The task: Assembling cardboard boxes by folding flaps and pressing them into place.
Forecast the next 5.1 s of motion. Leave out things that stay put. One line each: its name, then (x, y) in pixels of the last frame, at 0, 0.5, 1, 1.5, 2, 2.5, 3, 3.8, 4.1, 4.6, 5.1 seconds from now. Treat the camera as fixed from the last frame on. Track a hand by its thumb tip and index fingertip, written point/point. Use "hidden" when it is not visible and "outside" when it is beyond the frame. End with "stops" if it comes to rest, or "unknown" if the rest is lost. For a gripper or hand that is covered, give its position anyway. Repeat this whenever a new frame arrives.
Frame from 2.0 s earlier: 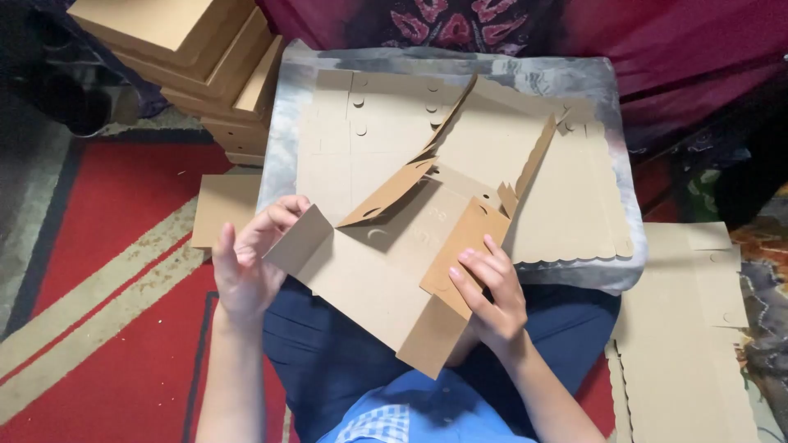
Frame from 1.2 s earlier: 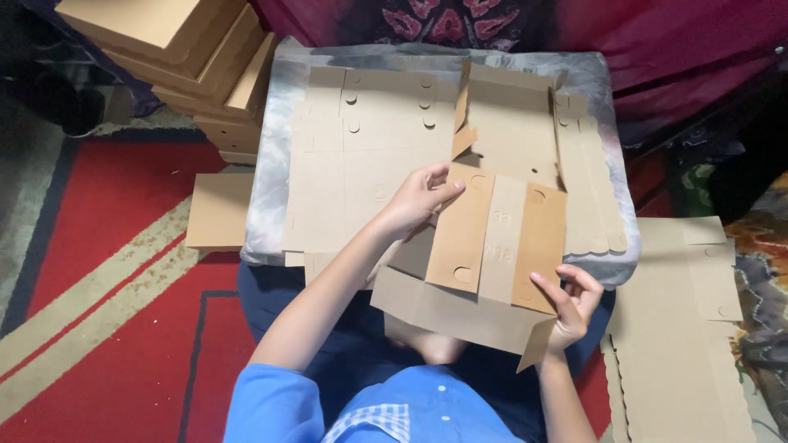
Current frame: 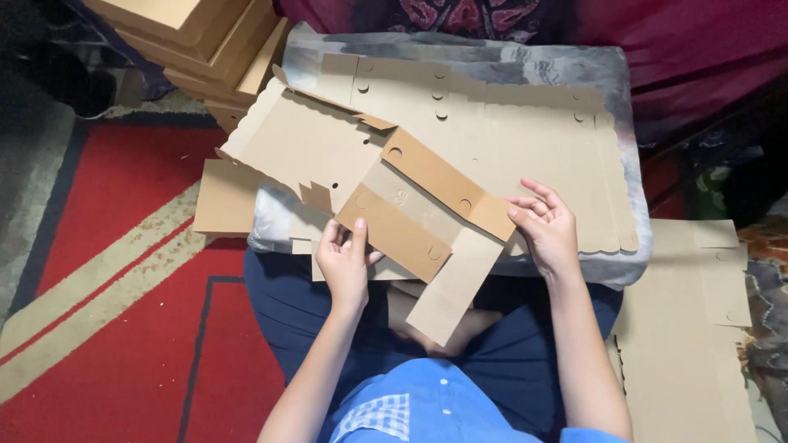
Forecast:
brown die-cut cardboard box blank: (376, 178) (362, 188) (366, 181) (367, 172) stops
left hand: (360, 220)/(354, 210) (392, 236)/(399, 246) (446, 239)/(458, 207) (452, 221)/(454, 190) (453, 240)/(475, 211) (475, 252)/(484, 231) (472, 246)/(475, 229) (484, 258)/(486, 230) (482, 253)/(477, 228) stops
right hand: (510, 213)/(527, 181) (508, 149)/(518, 121) (499, 222)/(495, 197) (503, 264)/(499, 232) (510, 226)/(506, 217) (492, 248)/(489, 229) (500, 244)/(498, 231) (496, 246)/(491, 229) (501, 242)/(500, 230) (497, 241)/(500, 228) (494, 244)/(494, 227)

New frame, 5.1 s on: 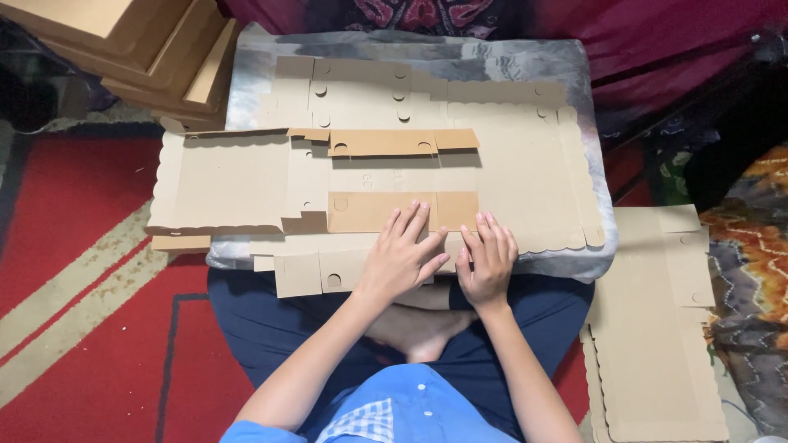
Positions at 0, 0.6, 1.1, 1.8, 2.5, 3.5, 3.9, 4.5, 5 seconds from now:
brown die-cut cardboard box blank: (324, 178) (325, 179) (324, 179) (323, 179) (321, 180) (326, 190) (325, 193) (342, 190) (345, 191)
left hand: (449, 258)/(444, 231) (448, 263)/(447, 231) (446, 254)/(440, 231) (448, 261)/(449, 233) (393, 234)/(396, 212) (357, 243)/(363, 231) (368, 210)/(379, 166) (399, 220)/(387, 143) (416, 234)/(394, 162)
right hand: (462, 247)/(461, 230) (462, 248)/(459, 229) (464, 250)/(472, 233) (464, 250)/(461, 229) (476, 242)/(485, 224) (472, 225)/(462, 223) (450, 240)/(457, 213) (486, 252)/(515, 231) (498, 239)/(513, 225)

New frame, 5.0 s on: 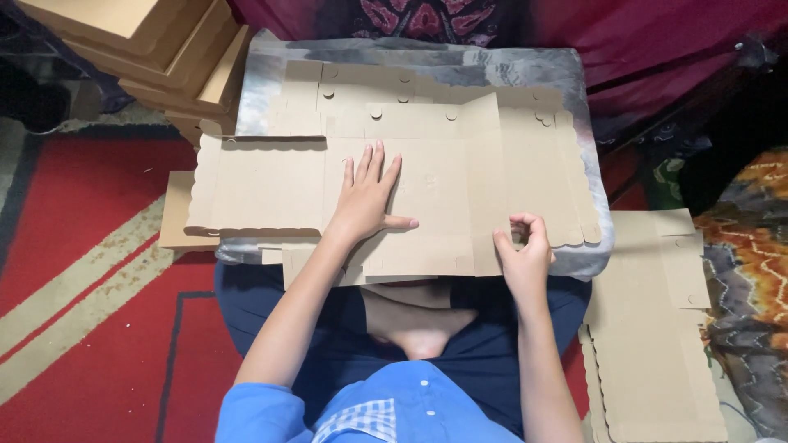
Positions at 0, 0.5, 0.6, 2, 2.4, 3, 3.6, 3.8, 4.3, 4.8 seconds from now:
left hand: (419, 229)/(398, 160) (429, 206)/(422, 167) (440, 221)/(436, 181) stops
right hand: (498, 234)/(512, 221) (440, 259)/(446, 237) (442, 262)/(450, 236) (462, 173)/(459, 151) (454, 262)/(467, 231) (458, 196)/(462, 170) (465, 190)/(461, 162) (464, 247)/(465, 215) (458, 209)/(462, 184) (449, 160)/(457, 134)

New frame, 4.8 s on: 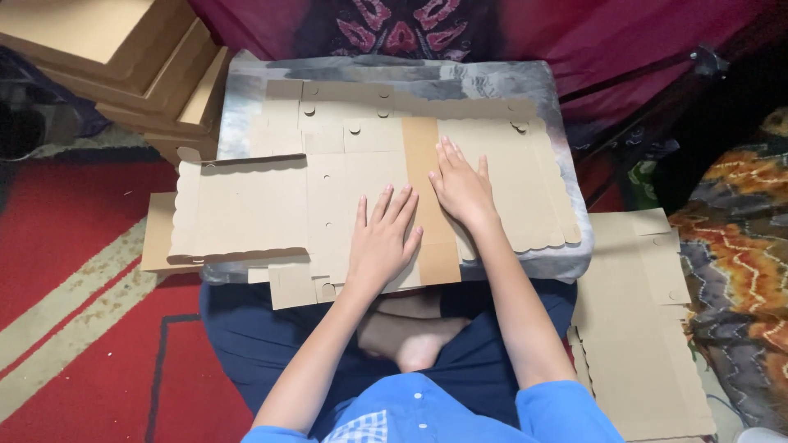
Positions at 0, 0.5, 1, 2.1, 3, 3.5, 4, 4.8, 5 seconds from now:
brown die-cut cardboard box blank: (329, 202) (327, 208) (348, 208) (417, 199) (366, 196) (351, 209) stops
left hand: (420, 227)/(418, 196) (388, 220)/(391, 193) (309, 241)/(302, 209) (381, 250)/(369, 168) (320, 178)/(313, 169) (294, 180)/(276, 140) (390, 222)/(379, 188) stops
right hand: (432, 173)/(438, 147) (410, 247)/(441, 207) (500, 220)/(505, 207) (589, 207)/(571, 197) (417, 235)/(412, 202) (397, 249)/(398, 219) (417, 272)/(425, 239) (411, 194)/(412, 161) (421, 184)/(412, 153)

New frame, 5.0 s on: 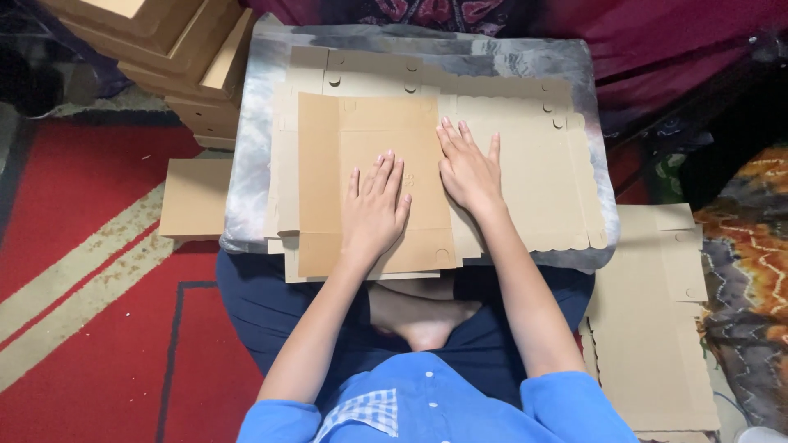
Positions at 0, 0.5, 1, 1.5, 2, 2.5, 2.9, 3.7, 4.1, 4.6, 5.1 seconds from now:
right hand: (446, 162)/(438, 129) (439, 239)/(446, 209) (437, 251)/(447, 222) (433, 210)/(444, 184) (441, 162)/(439, 143) (441, 204)/(441, 180) (443, 242)/(447, 215) (434, 149)/(436, 128) (440, 211)/(446, 179) (444, 234)/(447, 203) (428, 256)/(443, 206)

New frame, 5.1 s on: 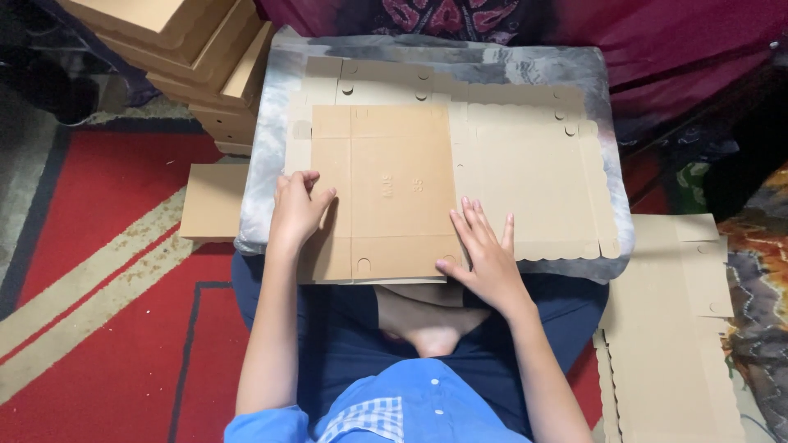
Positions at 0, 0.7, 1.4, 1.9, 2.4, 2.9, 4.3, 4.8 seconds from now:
brown die-cut cardboard box blank: (384, 193) (386, 182) (461, 172) (460, 180) (423, 180) (426, 182) (440, 180) (438, 180)
left hand: (332, 194)/(313, 178) (267, 162)/(296, 159) (338, 203)/(299, 168) (316, 188)/(298, 157) (266, 150)/(260, 130) (291, 156)/(341, 143) (384, 222)/(379, 192) (372, 253)/(373, 231)
right hand: (434, 261)/(450, 212) (436, 245)/(420, 231) (526, 239)/(552, 231) (556, 241)/(579, 233) (508, 244)/(529, 238) (536, 251)/(525, 277) (469, 213)/(476, 192) (451, 208)/(454, 175)

